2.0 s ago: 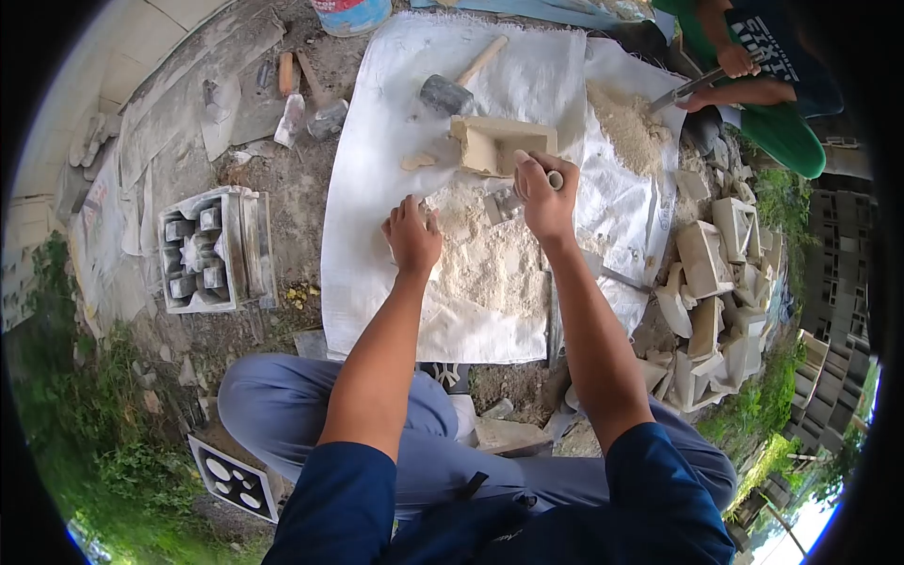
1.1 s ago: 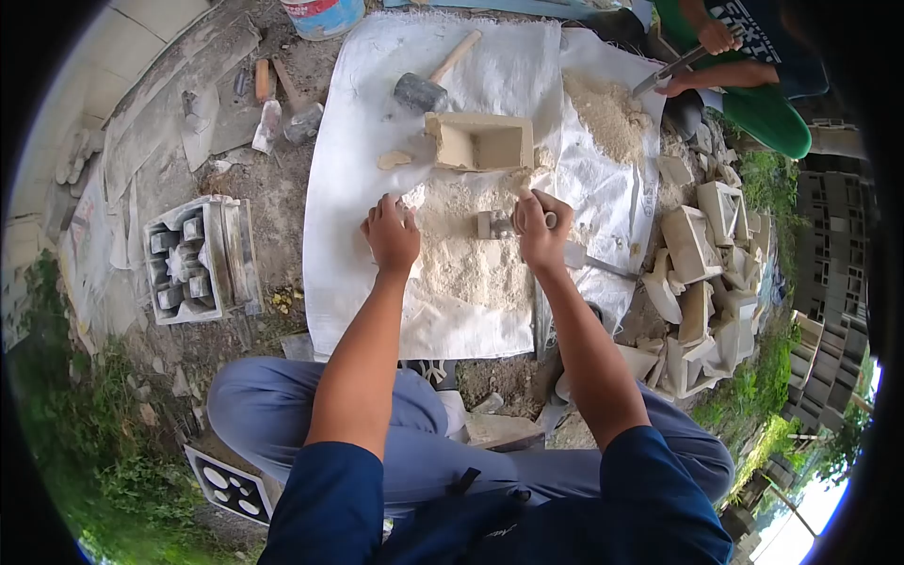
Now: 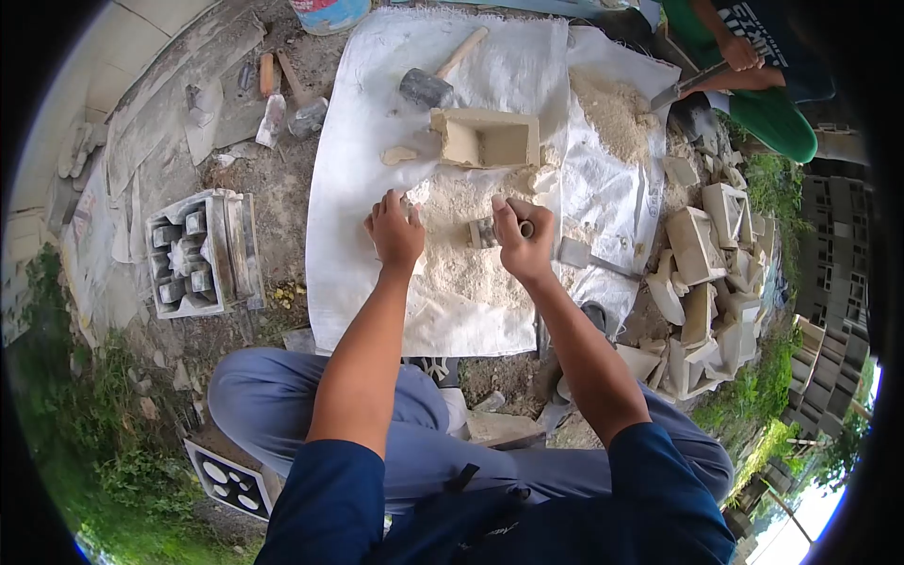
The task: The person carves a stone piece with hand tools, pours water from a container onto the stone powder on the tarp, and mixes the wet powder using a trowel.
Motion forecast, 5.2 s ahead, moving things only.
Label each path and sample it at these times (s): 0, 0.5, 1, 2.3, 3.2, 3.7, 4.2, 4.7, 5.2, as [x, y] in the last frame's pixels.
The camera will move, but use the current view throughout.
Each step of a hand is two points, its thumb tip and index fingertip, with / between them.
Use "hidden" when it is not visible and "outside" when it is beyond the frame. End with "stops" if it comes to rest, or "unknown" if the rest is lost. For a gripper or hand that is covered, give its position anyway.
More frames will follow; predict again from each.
steel hammer with pipe handle: [494, 232] [495, 258] [483, 276] [607, 236] stops
dark flat-headed metal hammer: [541, 328] [541, 328] [541, 328] [541, 328] [583, 301] [615, 320] [687, 356] [731, 233] [722, 248]
left hand: [416, 207]/[402, 192] [415, 207]/[402, 194] [415, 208]/[402, 193] [427, 209]/[416, 193] [412, 244]/[380, 210] [419, 234]/[381, 205] [422, 224]/[390, 194] [551, 171]/[552, 157] [551, 185]/[547, 168]
right hand: [498, 203]/[512, 239] [503, 235]/[514, 269] [488, 271]/[502, 301] [649, 253]/[647, 250] [533, 302]/[550, 296] [573, 307]/[569, 291] [621, 292]/[602, 285] [628, 214]/[629, 243] [641, 246]/[635, 271]

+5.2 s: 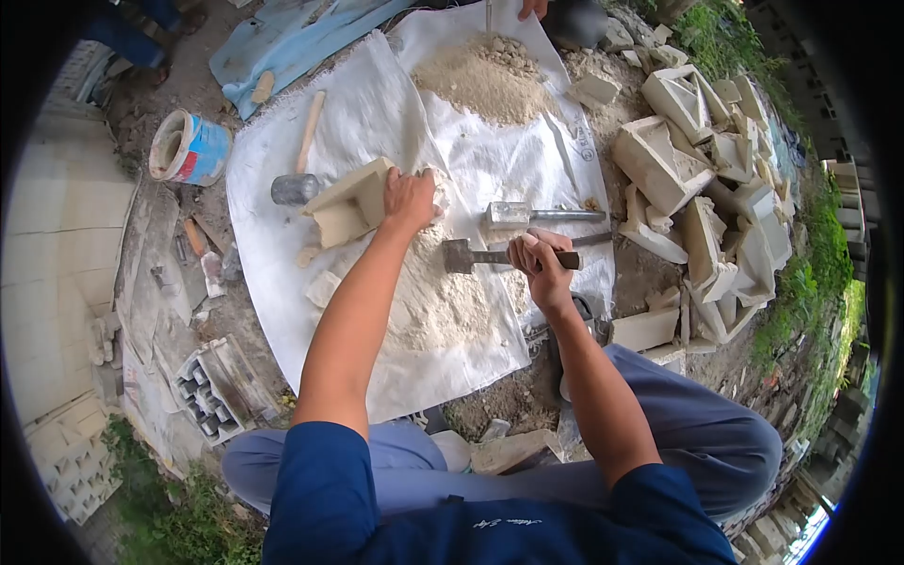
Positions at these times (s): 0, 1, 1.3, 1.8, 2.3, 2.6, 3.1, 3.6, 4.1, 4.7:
dark flat-headed metal hammer: [490, 257] [443, 164] [428, 155] [429, 242] [397, 247] [395, 305] [433, 278] [479, 287] [477, 279] [495, 267]
small pale stone chunk: [436, 198] [332, 151] stops
left hand: [439, 207]/[426, 193] [357, 238]/[320, 180] [356, 234]/[319, 180] [356, 236]/[318, 180] [318, 282]/[300, 256] [317, 307]/[303, 288] [425, 386]/[413, 356] [458, 376]/[456, 365] [418, 384]/[408, 372] [393, 389]/[381, 383]
right hand: [527, 237]/[537, 268] [463, 51]/[469, 86] [415, 50]/[428, 79] [425, 151]/[440, 191] [338, 240]/[372, 254] [359, 347]/[395, 350] [406, 259]/[428, 286] [525, 245]/[516, 285] [550, 224]/[528, 273] [588, 218]/[557, 266]

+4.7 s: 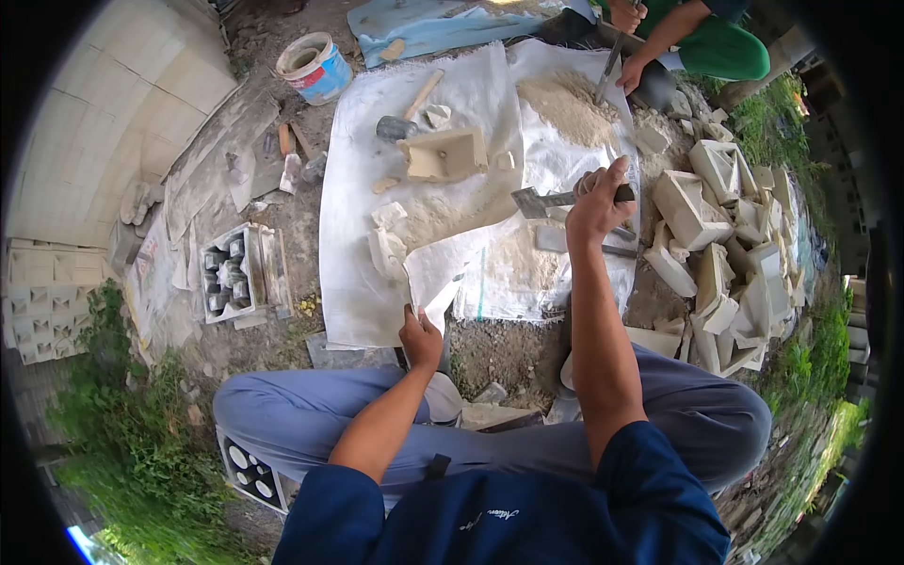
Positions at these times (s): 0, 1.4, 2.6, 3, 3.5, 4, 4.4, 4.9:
dark flat-headed metal hammer: [554, 201] [565, 199] [563, 239] stops
left hand: [421, 309]/[411, 304] [456, 282]/[472, 268] [473, 326]/[467, 311] [354, 237]/[348, 231] [335, 239]/[327, 228] [341, 229]/[337, 210] stops
right hand: [625, 160]/[600, 194] [644, 160]/[618, 199] [644, 224]/[625, 225] [583, 173]/[584, 165] [458, 129]/[457, 131] [359, 43]/[359, 41] [313, 52]/[308, 57] [300, 63]/[306, 60]

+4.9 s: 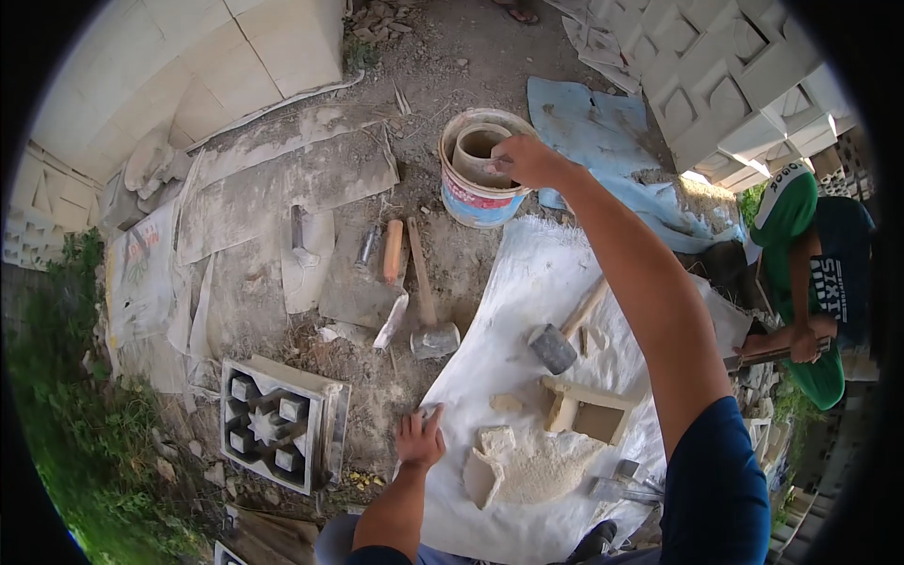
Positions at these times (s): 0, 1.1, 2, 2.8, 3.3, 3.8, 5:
translucent plastic container: [482, 153] [525, 146] [662, 535] [671, 517] hidden hidden [500, 166]
right hand: [490, 171]/[497, 168] [549, 129]/[555, 125] [685, 554]/[689, 549] [726, 535]/[735, 508] unknown

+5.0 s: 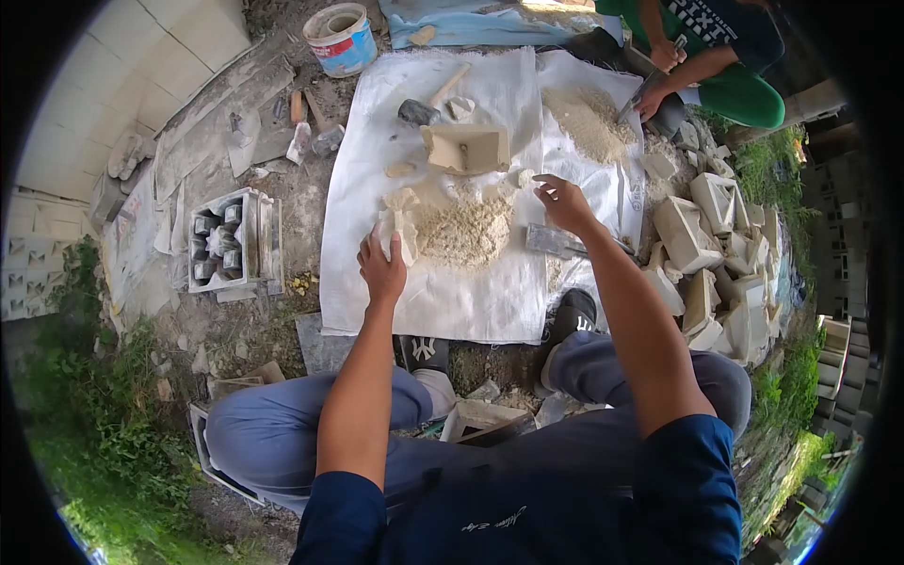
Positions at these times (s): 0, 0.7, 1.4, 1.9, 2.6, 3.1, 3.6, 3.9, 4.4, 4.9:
trowel with wooden handle: [298, 127] [298, 127] [298, 127] [299, 127] [332, 156] [524, 213] [544, 214] [505, 199] [534, 191] [540, 225]
left hand: [395, 235]/[378, 222] [448, 283]/[429, 262] [345, 241]/[322, 227] [301, 148]/[283, 143] [292, 196]/[297, 184] [423, 252]/[422, 242] [418, 297]/[383, 258] [417, 299]/[385, 259] [416, 300]/[384, 261] [416, 285]/[378, 252]
right hand: [538, 193]/[534, 178] [573, 258]/[575, 240] [471, 190]/[464, 174] [426, 142]/[416, 129] [425, 130]/[418, 142] [566, 177]/[562, 181] [581, 181]/[579, 189] [527, 161]/[526, 172] [566, 154]/[563, 166] [554, 250]/[560, 241]

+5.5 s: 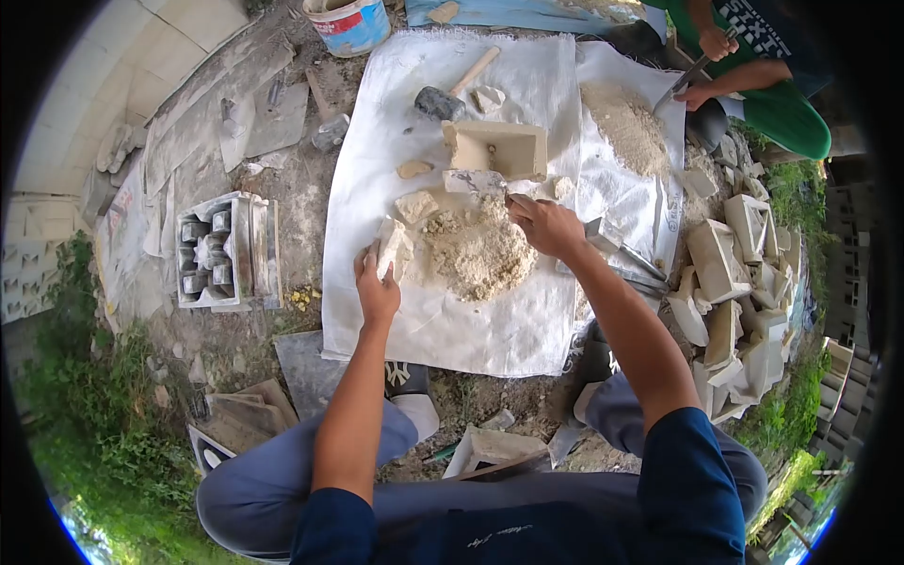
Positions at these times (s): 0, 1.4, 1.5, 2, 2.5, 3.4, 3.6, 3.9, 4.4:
trowel with wooden handle: [501, 192] [522, 255] [556, 236] [559, 230] [529, 217] [504, 251] [511, 250] [545, 238] [560, 238]
left hand: [389, 265]/[376, 239] [433, 321]/[372, 288] stops
right hand: [515, 221]/[513, 208] [531, 281]/[534, 267] [548, 268]/[552, 254] [552, 247]/[554, 249] [536, 247]/[539, 235] [517, 284]/[514, 263] [526, 277]/[525, 263] [541, 265]/[545, 252] [555, 268]/[561, 255]

